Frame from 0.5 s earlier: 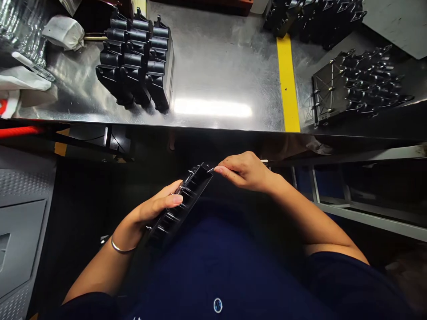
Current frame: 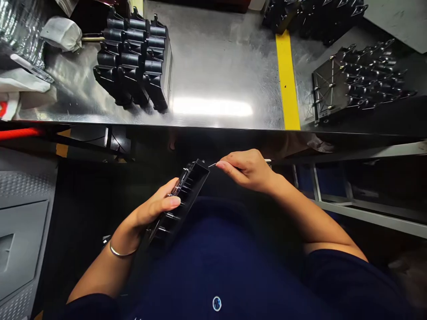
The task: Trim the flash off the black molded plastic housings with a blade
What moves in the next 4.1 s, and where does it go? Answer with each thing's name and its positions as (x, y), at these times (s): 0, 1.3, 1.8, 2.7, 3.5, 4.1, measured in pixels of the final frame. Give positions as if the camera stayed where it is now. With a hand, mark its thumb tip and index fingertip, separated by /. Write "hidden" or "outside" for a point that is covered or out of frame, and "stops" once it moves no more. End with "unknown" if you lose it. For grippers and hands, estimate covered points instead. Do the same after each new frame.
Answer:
black molded plastic housing: (180, 203) (189, 183) (193, 186) (187, 182) (196, 190) (186, 201)
slim metal trimming blade: (215, 165) (218, 182) (221, 188) (219, 173) (216, 183) (213, 191)
left hand: (183, 196)/(191, 188) (190, 195)/(169, 175) (195, 202)/(182, 175) (188, 189)/(179, 173) (191, 201)/(192, 181) (183, 200)/(192, 191)
right hand: (220, 166)/(220, 170) (204, 192)/(223, 184) (208, 203)/(229, 187) (227, 171)/(224, 178) (222, 202)/(239, 197) (203, 216)/(220, 193)

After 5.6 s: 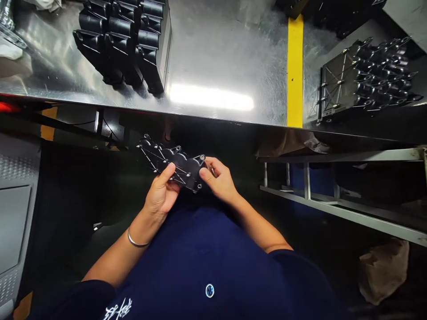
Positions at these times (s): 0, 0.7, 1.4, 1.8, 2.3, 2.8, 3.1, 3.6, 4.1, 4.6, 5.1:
black molded plastic housing: (173, 164) (180, 172) (178, 172) (172, 171) (174, 175) (176, 172) (177, 172) (183, 169) (183, 167) (190, 200) (168, 154)
slim metal trimming blade: hidden (203, 163) (206, 161) (211, 191) (211, 200) (212, 185) (210, 181) (225, 171) (196, 185) (240, 169) (234, 169)
left hand: (175, 162)/(174, 161) (176, 164)/(179, 163) (179, 168)/(181, 170) (176, 187)/(185, 170) (173, 181)/(183, 174) (176, 171)/(184, 168) (179, 166)/(185, 168) (171, 157)/(192, 163) (173, 159)/(185, 168) (191, 182)/(209, 204) (178, 169)/(182, 167)
right hand: (201, 167)/(200, 164) (204, 168)/(204, 167) (210, 165)/(209, 166) (211, 205)/(209, 197) (200, 219)/(218, 206) (197, 197)/(215, 191) (201, 193)/(214, 188) (224, 174)/(204, 173) (197, 188)/(199, 189) (219, 193)/(213, 161) (209, 167)/(206, 156)

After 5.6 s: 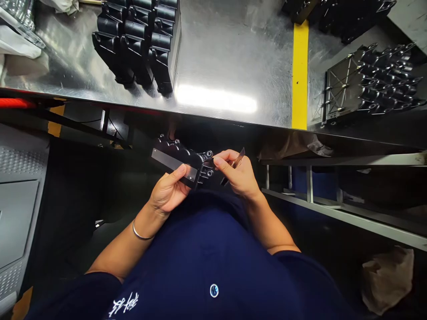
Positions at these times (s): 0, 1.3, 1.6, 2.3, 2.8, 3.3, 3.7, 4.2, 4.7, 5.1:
black molded plastic housing: (181, 163) (185, 167) (190, 171) (192, 175) (197, 183) (183, 155) (176, 156) (189, 162) (180, 162) (179, 162)
slim metal trimming blade: (234, 166) (215, 171) (215, 160) (214, 166) (226, 187) (213, 157) (206, 157) (225, 152) (214, 161) (212, 162)
left hand: (189, 165)/(185, 170) (190, 174)/(191, 171) (186, 166)/(186, 168) (186, 167)/(186, 169) (198, 180)/(202, 179) (177, 163)/(180, 158) (177, 163)/(175, 154) (179, 165)/(181, 156) (175, 170)/(176, 162) (174, 171)/(174, 164)
right hand: (212, 160)/(211, 165) (202, 188)/(218, 178) (218, 166)/(216, 169) (215, 165)/(222, 170) (226, 189)/(242, 193) (214, 142)/(198, 148) (211, 157)/(200, 165) (222, 156)/(212, 162) (217, 165)/(210, 167) (216, 167)/(209, 168)

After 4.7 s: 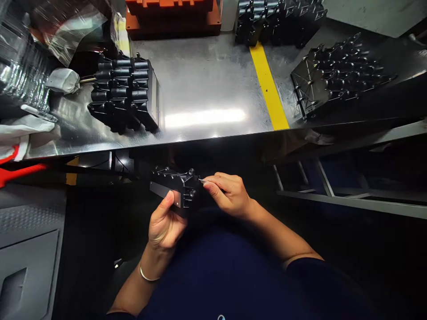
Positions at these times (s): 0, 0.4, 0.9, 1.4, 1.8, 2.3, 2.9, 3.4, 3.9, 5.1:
black molded plastic housing: (175, 188) (174, 188) (188, 190) (181, 191) (178, 191) (180, 194) (181, 192) (171, 190) hidden (168, 193)
slim metal trimming blade: (203, 181) (201, 183) (207, 184) (207, 187) (207, 187) (209, 186) (210, 187) (219, 168) (205, 194) (217, 203)
left hand: (173, 196)/(169, 190) (173, 197)/(168, 192) (182, 194)/(180, 187) (176, 196)/(172, 194) (177, 199)/(173, 193) (186, 198)/(179, 201) (185, 198)/(180, 198) (181, 202)/(179, 214) unknown
right hand: (205, 185)/(201, 187) (205, 187)/(200, 188) (206, 188)/(201, 192) (210, 191)/(205, 191) (210, 191)/(205, 191) (210, 189)/(205, 191) (211, 190)/(208, 193) (220, 171)/(215, 176) (205, 194)/(212, 206) (212, 211)/(225, 212)

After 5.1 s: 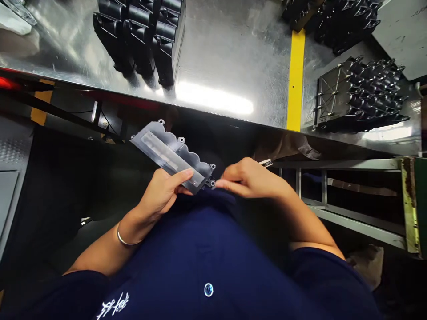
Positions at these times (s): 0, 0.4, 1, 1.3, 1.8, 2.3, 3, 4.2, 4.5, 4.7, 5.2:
black molded plastic housing: (173, 157) (185, 163) (186, 164) (185, 164) (190, 166) (203, 172) (193, 183) (198, 189) stops
slim metal trimming blade: (219, 180) (221, 175) (220, 175) (220, 175) (225, 181) (230, 183) (218, 155) (216, 165) (211, 171) (211, 174) (214, 180)
left hand: (195, 167)/(193, 169) (198, 172)/(199, 171) (198, 172)/(201, 171) (198, 172)/(200, 171) (195, 170)/(196, 170) (191, 161)/(196, 165) (195, 166)/(193, 173) (202, 173)/(195, 179) (201, 169)/(192, 175) (203, 171)/(194, 177) (203, 169)/(192, 179)
right hand: (214, 186)/(223, 190) (218, 181)/(228, 183) (217, 181)/(229, 184) (216, 180)/(229, 182) (220, 194)/(235, 194) (211, 183)/(204, 161) (219, 162)/(208, 160) (217, 170)/(208, 167) (215, 169)/(212, 179) (214, 174)/(214, 185) (219, 176)/(214, 187)

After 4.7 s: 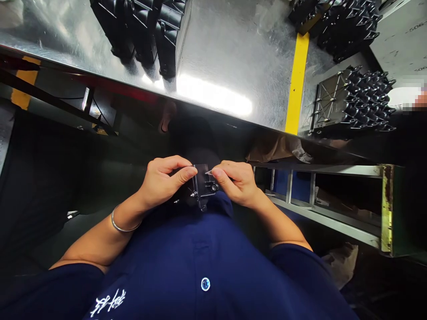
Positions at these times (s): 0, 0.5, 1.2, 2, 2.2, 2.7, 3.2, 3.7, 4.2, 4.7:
black molded plastic housing: (198, 186) (197, 186) (197, 184) (198, 183) (199, 182) (198, 179) (198, 176) (197, 175) (194, 149) (187, 157)
slim metal trimming blade: (209, 172) (213, 178) (231, 186) (218, 177) (217, 176) (217, 173) (217, 169) (221, 163) (226, 157) (219, 157)
left hand: (203, 169)/(193, 175) (203, 167)/(190, 177) (202, 169)/(191, 178) (203, 163)/(193, 174) (203, 161)/(193, 172) (201, 156)/(191, 169) (201, 153)/(191, 168) (200, 152)/(188, 169) (180, 137)/(181, 141) (196, 165)/(195, 163)
right hand: (213, 172)/(212, 184) (218, 175)/(212, 185) (226, 197)/(220, 197) (205, 197)/(220, 186) (205, 193)/(223, 189) (205, 189)/(218, 181) (204, 183)/(215, 176) (203, 181)/(216, 178) (209, 166)/(207, 151) (207, 164)/(201, 158)

